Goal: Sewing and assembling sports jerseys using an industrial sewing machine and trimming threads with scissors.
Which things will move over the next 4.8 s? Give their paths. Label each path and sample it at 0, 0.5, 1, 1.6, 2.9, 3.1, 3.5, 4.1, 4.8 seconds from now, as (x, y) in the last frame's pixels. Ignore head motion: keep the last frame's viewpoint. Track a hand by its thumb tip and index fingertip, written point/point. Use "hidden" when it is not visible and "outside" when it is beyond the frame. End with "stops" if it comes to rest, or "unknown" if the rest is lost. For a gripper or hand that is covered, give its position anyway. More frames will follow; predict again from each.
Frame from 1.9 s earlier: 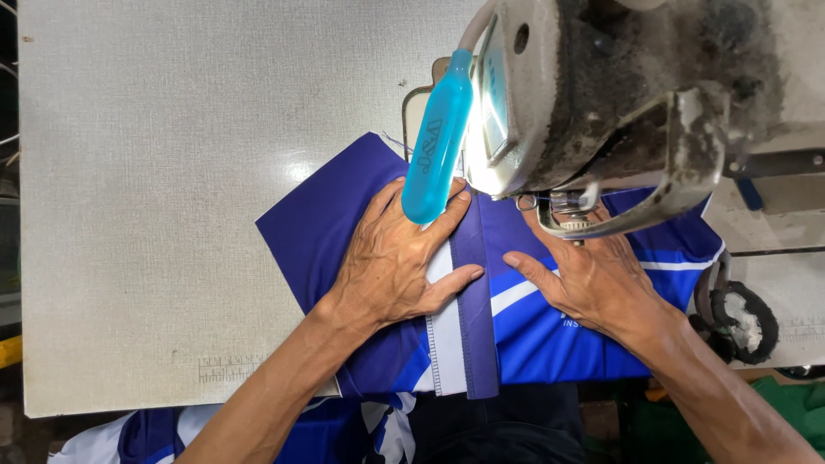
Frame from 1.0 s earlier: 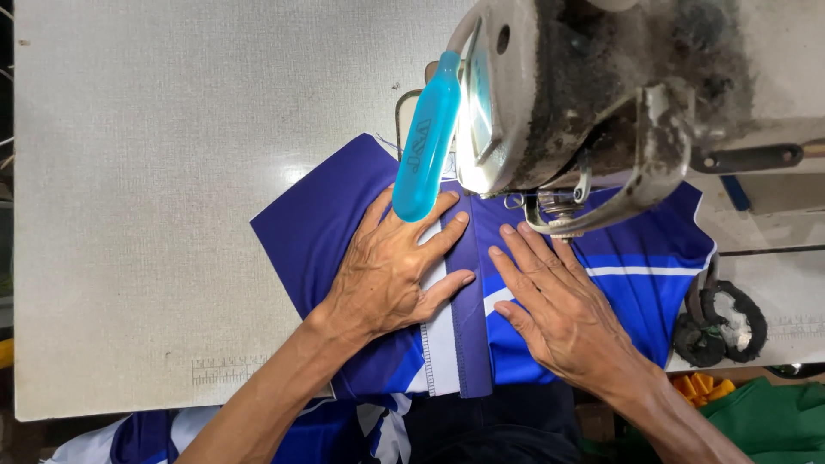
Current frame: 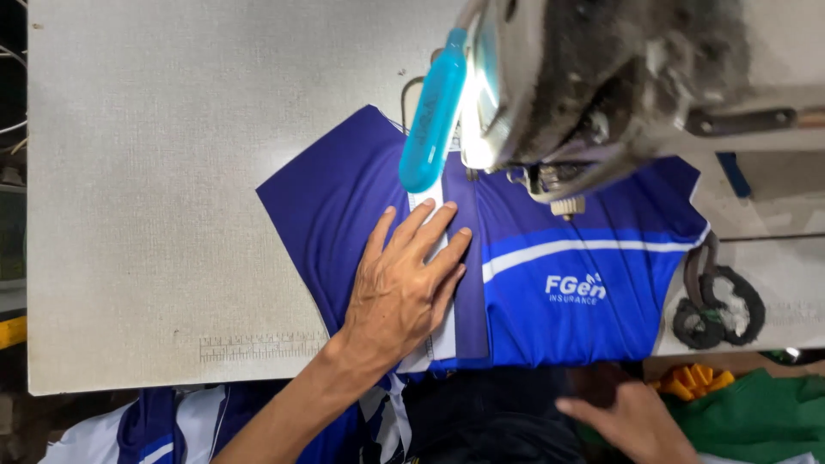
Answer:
left hand: (457, 265)/(467, 232) (462, 279)/(469, 239) (458, 289)/(467, 245) (484, 309)/(494, 257) (477, 285)/(467, 212) (476, 286)/(464, 210) (470, 286)/(455, 209) (461, 294)/(475, 239) (472, 290)/(468, 231)
right hand: (560, 401)/(594, 400) (622, 391)/(639, 385) (505, 346)/(494, 306) (493, 342)/(490, 330) (512, 320)/(489, 304) (513, 318)/(489, 304) (513, 314)/(488, 302) (513, 323)/(486, 314) (515, 317)/(484, 307)

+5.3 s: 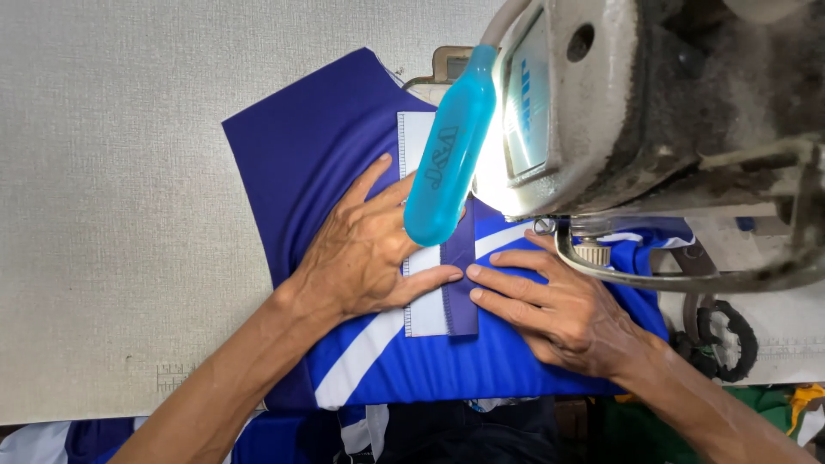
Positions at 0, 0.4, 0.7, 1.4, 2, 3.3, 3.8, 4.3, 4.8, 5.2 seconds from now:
blue and purple jersey panel: (458, 255) (452, 248) (450, 250) (456, 227) stops
blue marking pencil with pink tip: (745, 223) hidden hidden hidden hidden (531, 224) (525, 224) (520, 220) (632, 222) (740, 225)
left hand: (461, 273)/(454, 222) (457, 230)/(436, 209) (459, 222)/(463, 212) (479, 277)/(470, 263) (452, 268)/(456, 264) (452, 263)/(451, 273) (457, 268)/(451, 274) (459, 268)/(453, 272) (451, 270)/(453, 278) (455, 241)/(467, 256)
right hand: (512, 304)/(474, 295) (515, 264)/(470, 251) (525, 258)/(473, 244) (710, 205)/(735, 235) (733, 228)/(737, 217) (502, 229)/(501, 217) (494, 228)/(497, 218) (490, 229)/(492, 221) (601, 226)/(591, 230) (684, 235)/(734, 185)

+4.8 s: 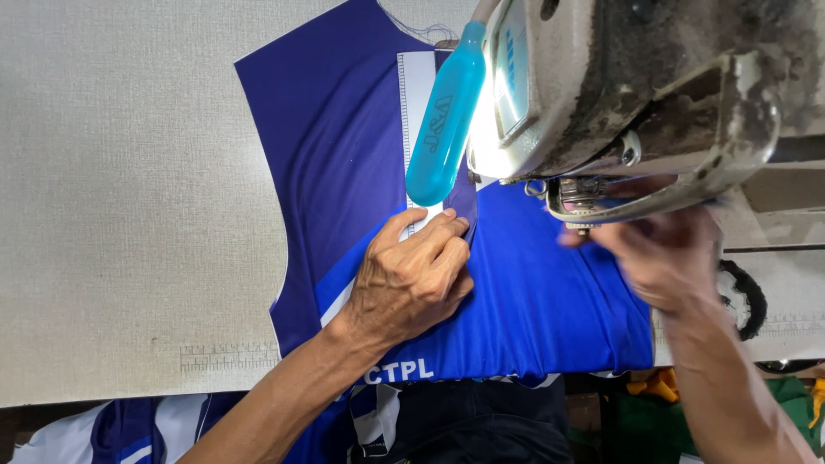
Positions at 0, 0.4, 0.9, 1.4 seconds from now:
blue marking pencil with pink tip: (628, 200) (730, 198) (749, 213) (749, 213)
left hand: (452, 253)/(454, 261) (455, 223)/(466, 238) (471, 243)/(468, 216) (465, 252)/(463, 212)
right hand: (597, 208)/(588, 212) (681, 215)/(728, 164) (515, 266)/(481, 245) (535, 279)/(475, 246)

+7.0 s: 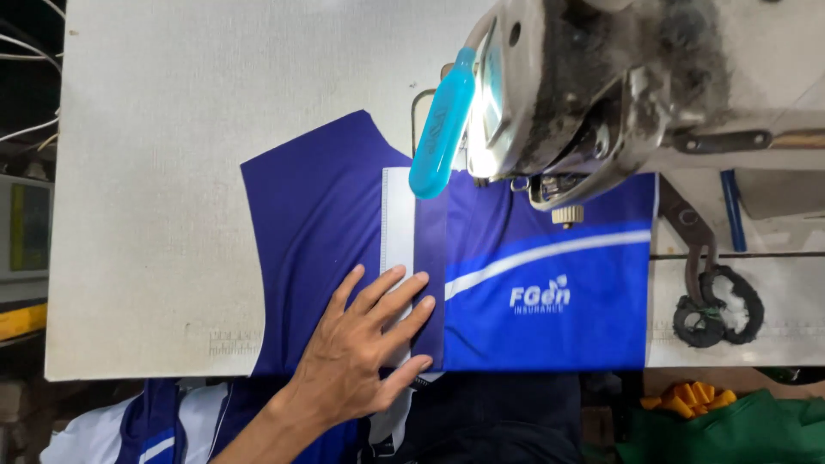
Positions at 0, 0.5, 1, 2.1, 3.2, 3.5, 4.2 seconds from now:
blue and purple jersey panel: (438, 284) (434, 275) (434, 283) (429, 286) (428, 282) (433, 284) (353, 290)
large scissors with black wrapped handles: (700, 247) (710, 227) (574, 370) (610, 327) (501, 229) (624, 290) (515, 386)
left hand: (426, 359)/(431, 303) (462, 298)/(436, 296) (445, 294)/(441, 303) (415, 166)/(425, 152) (428, 142)/(432, 150) (329, 127)/(288, 60) (399, 310)/(398, 274)

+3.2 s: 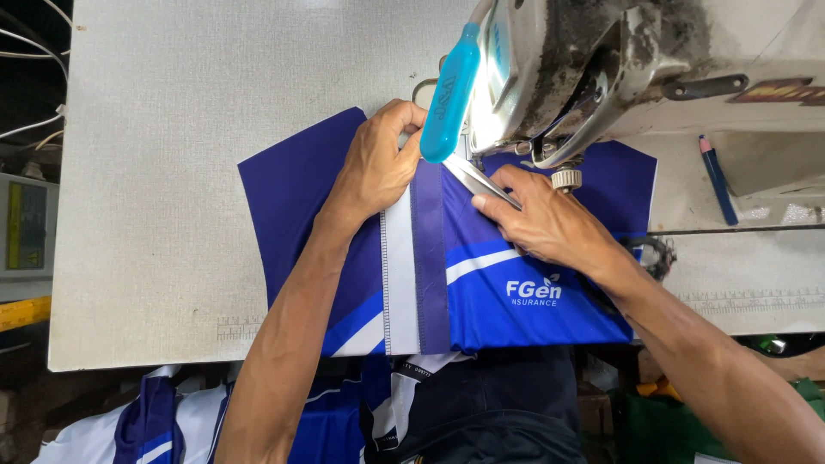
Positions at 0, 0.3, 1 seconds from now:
blue and purple jersey panel: (433, 264) (438, 266) (360, 273)
large scissors with black wrapped handles: (505, 200) (624, 246) (525, 348)
left hand: (432, 126)/(435, 134) (337, 112)/(302, 43) (409, 285)/(406, 253)
right hand: (480, 197)/(489, 205) (579, 246)/(592, 212) (522, 358)/(494, 327)

